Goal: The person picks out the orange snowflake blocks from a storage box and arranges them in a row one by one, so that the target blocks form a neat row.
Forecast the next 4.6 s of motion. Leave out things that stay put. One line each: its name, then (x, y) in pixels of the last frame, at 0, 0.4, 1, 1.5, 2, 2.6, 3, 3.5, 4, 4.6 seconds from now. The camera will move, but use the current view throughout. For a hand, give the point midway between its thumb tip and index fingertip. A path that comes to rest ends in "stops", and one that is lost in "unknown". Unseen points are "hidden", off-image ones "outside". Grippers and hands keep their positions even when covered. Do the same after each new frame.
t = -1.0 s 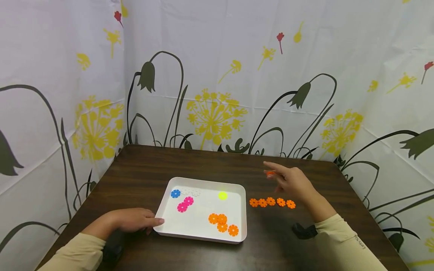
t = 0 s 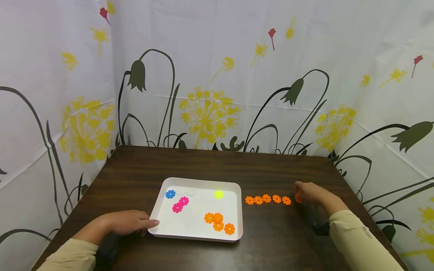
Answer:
orange snowflake block: (218, 218) (218, 218) (218, 218) (218, 218) (218, 217) (218, 211) (237, 189) (261, 170) (295, 172) (305, 198)
right hand: (286, 194) (283, 196) (251, 178) (209, 212) (209, 217) (212, 212) (228, 192) (251, 172) (283, 172) (292, 196)

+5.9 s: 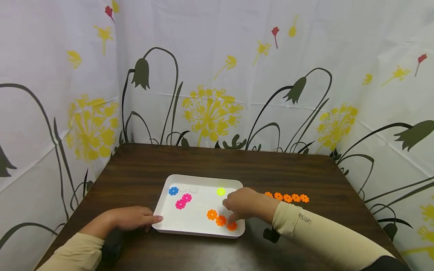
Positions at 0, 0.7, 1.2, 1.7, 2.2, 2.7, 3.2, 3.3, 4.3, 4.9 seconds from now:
orange snowflake block: (232, 225) (231, 224) (248, 198) (273, 190) (264, 210) (254, 208) stops
orange snowflake block: (221, 221) (221, 221) (221, 221) (221, 221) (221, 221) (221, 221) (221, 221) (221, 221) (220, 220) (231, 192)
right hand: (221, 215) (220, 220) (235, 198) (260, 191) (254, 209) (244, 204) (229, 188) (224, 188) (210, 218) (221, 194)

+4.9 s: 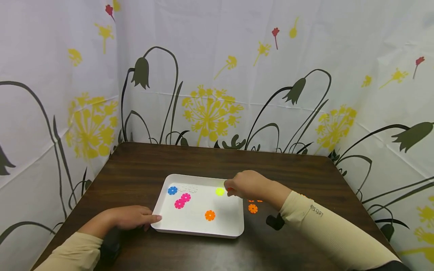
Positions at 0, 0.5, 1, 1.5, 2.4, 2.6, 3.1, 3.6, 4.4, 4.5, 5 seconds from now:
orange snowflake block: (230, 191) (251, 172) (269, 181) (264, 207) stops
orange snowflake block: (210, 215) (210, 215) (210, 215) (210, 215) (210, 215) (210, 215) (208, 215) (207, 213) (224, 191) (231, 187) (261, 179)
right hand: (221, 194) (240, 173) (258, 181) (253, 203) (218, 184) (203, 190) (198, 210) (199, 209) (216, 193) (222, 191) (247, 184)

